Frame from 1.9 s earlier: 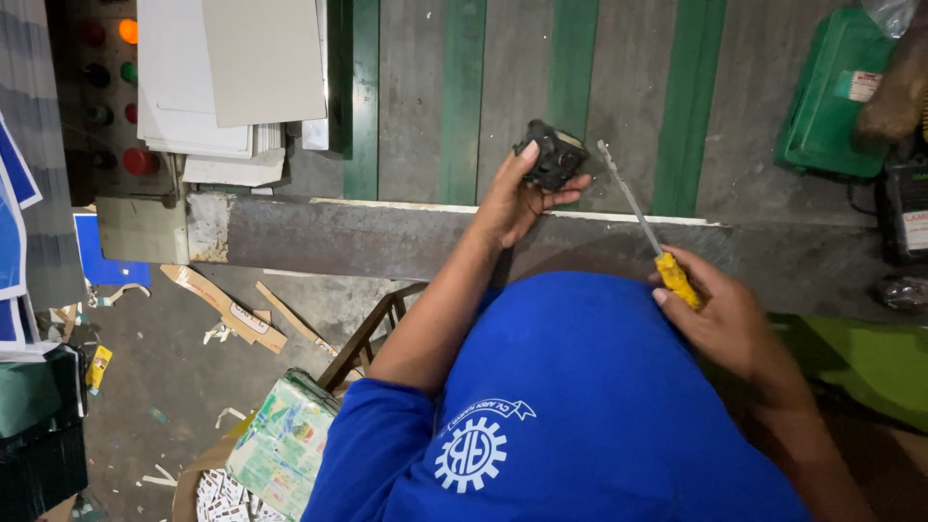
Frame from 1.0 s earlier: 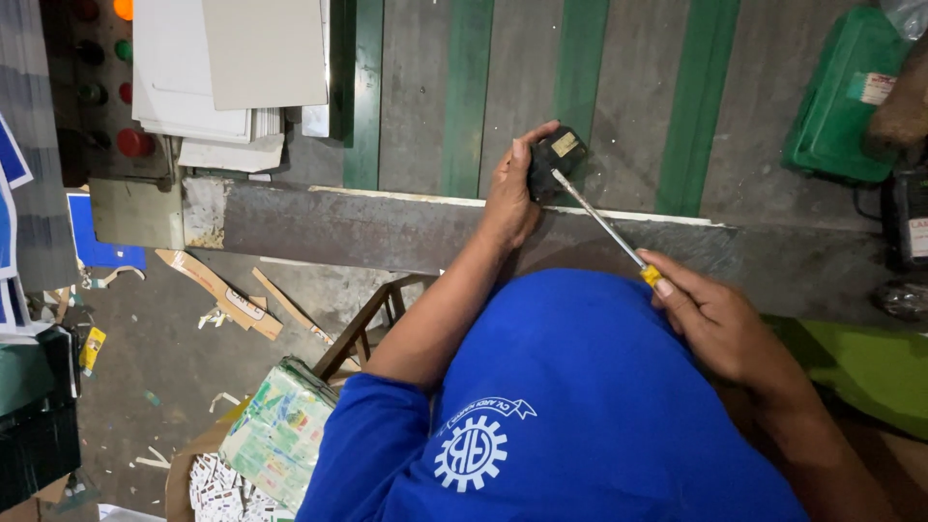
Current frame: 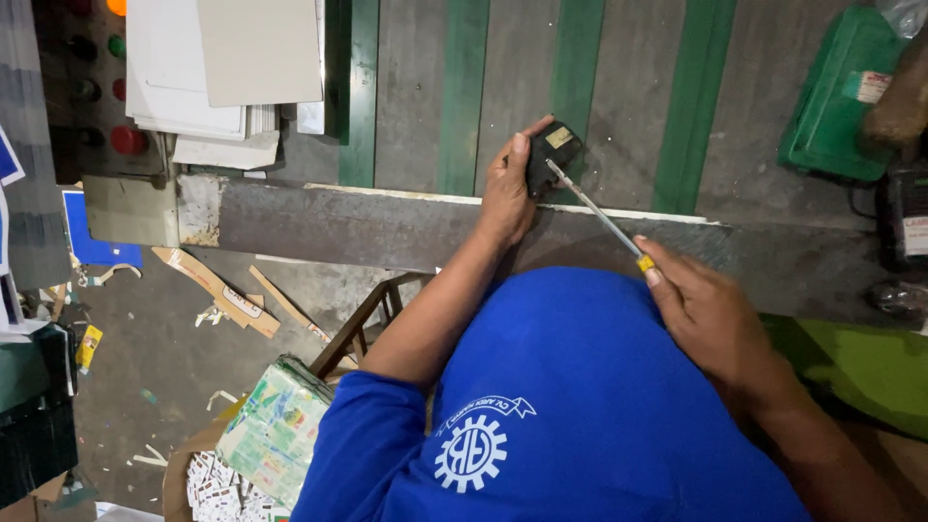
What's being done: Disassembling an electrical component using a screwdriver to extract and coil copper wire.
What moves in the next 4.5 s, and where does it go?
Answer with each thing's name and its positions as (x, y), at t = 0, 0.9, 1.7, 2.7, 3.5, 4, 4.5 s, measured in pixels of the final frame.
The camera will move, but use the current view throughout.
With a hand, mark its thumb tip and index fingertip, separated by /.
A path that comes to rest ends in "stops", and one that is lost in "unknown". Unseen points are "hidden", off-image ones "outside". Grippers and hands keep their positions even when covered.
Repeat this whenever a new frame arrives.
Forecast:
yellow-handled screwdriver: (622, 238) (655, 230) (621, 230) (620, 243) (645, 243) (637, 247) (662, 268)
black electrical relay housing: (551, 157) (543, 154) (537, 153) (553, 155) (565, 159) (563, 154) (573, 158)
left hand: (518, 136)/(551, 123) (503, 120)/(558, 126) (498, 116)/(557, 132) (518, 121)/(564, 127) (556, 134)/(572, 131) (580, 154)/(572, 136) (591, 153)/(580, 135)
right hand: (648, 279)/(639, 238) (661, 298)/(667, 265) (638, 297)/(646, 240) (643, 304)/(642, 246) (670, 285)/(659, 281) (645, 288)/(647, 295) (643, 243)/(627, 251)

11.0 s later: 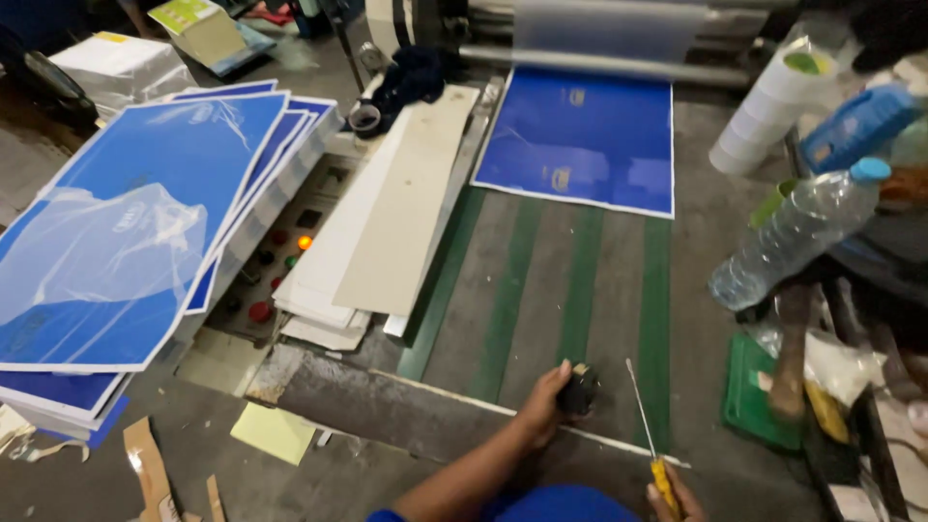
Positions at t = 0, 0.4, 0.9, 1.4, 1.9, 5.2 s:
yellow-handled screwdriver: (651, 442) (700, 490) (683, 492) (685, 481) (689, 494) hidden
black electrical relay housing: (577, 390) (617, 390) (622, 393) (624, 400) (626, 404) (632, 398)
left hand: (565, 364)/(586, 376) (606, 364)/(623, 362) (612, 365)/(632, 371) (615, 365)/(634, 378) (623, 376)/(635, 383) (635, 369)/(635, 375)
right hand: (653, 513)/(663, 485) outside/(715, 518) outside/(705, 510) outside/(710, 498) outside/(706, 513) unknown

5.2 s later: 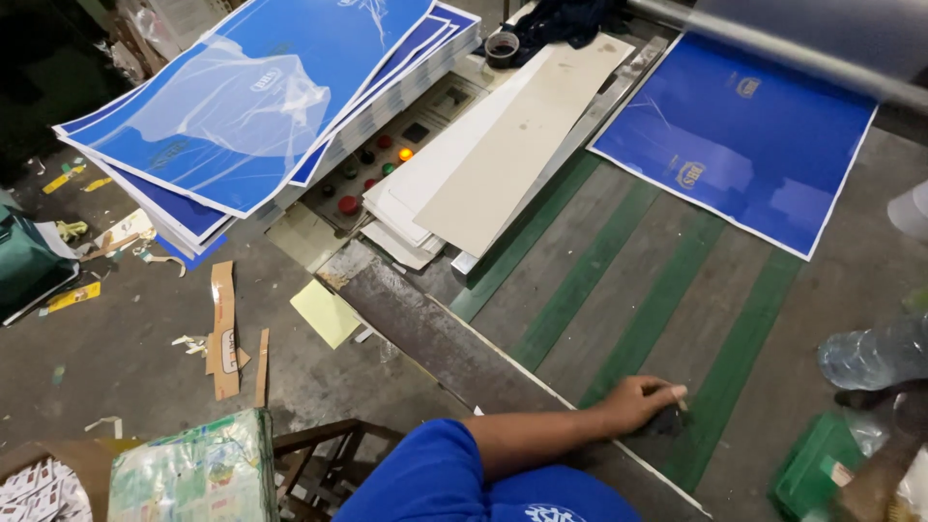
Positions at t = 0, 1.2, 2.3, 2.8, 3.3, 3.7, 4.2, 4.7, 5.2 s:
yellow-handled screwdriver: hidden (710, 513) outside outside outside outside outside outside outside
black electrical relay housing: (664, 418) (664, 418) (666, 430) (669, 436) stops
left hand: (681, 392)/(677, 398) (661, 393)/(674, 398) (671, 422)/(677, 409) (674, 431)/(679, 412) (676, 440)/(679, 417) stops

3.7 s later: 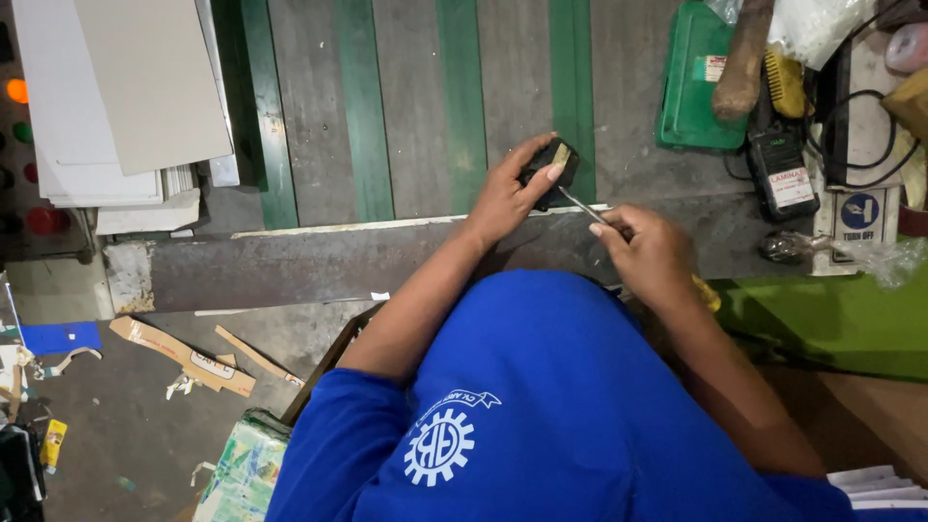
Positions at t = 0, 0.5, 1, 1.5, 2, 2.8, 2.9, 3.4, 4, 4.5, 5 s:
yellow-handled screwdriver: (637, 246) (633, 247) (633, 251) (635, 258) (669, 222) (620, 233) (616, 225) (576, 179) (580, 171) (610, 170) (626, 162)
black electrical relay housing: (551, 171) (551, 171) (551, 171) (549, 172) (524, 169) (528, 178) (528, 177) (533, 181) (535, 176) (544, 178) (550, 183)
left hand: (555, 170)/(549, 137) (558, 170)/(550, 137) (555, 169)/(550, 135) (555, 171)/(549, 138) (502, 161)/(532, 131) (501, 150)/(537, 150) (501, 149)/(541, 149) (505, 154)/(540, 146) (507, 148)/(541, 144) (521, 146)/(549, 154) (524, 148)/(557, 169)
right hand: (595, 227)/(602, 219) (591, 215)/(587, 207) (584, 218)/(589, 213) (577, 221)/(584, 211) (683, 175)/(667, 188) (597, 253)/(609, 240) (594, 248)/(604, 244) (544, 220)/(561, 194) (545, 210)/(567, 187) (571, 197)/(575, 178) (580, 189)/(582, 179)

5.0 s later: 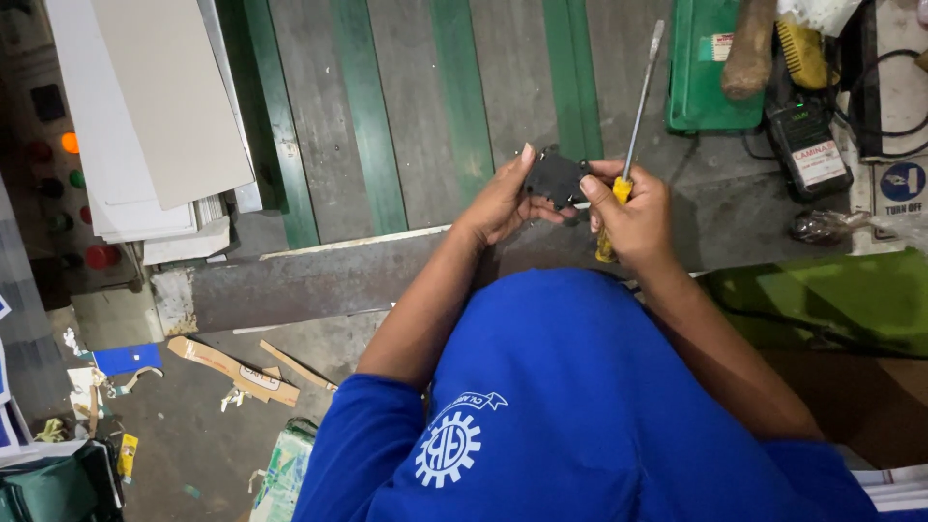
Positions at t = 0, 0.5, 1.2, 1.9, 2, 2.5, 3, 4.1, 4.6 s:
yellow-handled screwdriver: (631, 149) (609, 150) (642, 148) (642, 149) (633, 153) (631, 155) (628, 151) (720, 135) (760, 133)
black electrical relay housing: (555, 178) (552, 179) (552, 178) (559, 173) (555, 175) (558, 196) (554, 189) (551, 199) (647, 220)
black relay base with copper coil: hidden hidden (579, 169) (592, 172) (591, 183) (600, 187) (597, 179) (691, 170) (712, 172)
left hand: (526, 145)/(563, 164) (556, 191)/(556, 145) (570, 196)/(563, 159) (584, 211)/(563, 147) (576, 199)/(562, 152) (566, 200)/(569, 168) (565, 184)/(579, 162) (563, 219)/(577, 199) (666, 255)/(633, 187)
right hand: (586, 181)/(588, 171) (576, 186)/(582, 164) (597, 178)/(593, 165) (614, 164)/(610, 174) (616, 168)/(606, 173) (613, 184)/(599, 183) (614, 163)/(602, 183) (724, 149)/(678, 154) (748, 165)/(709, 140)

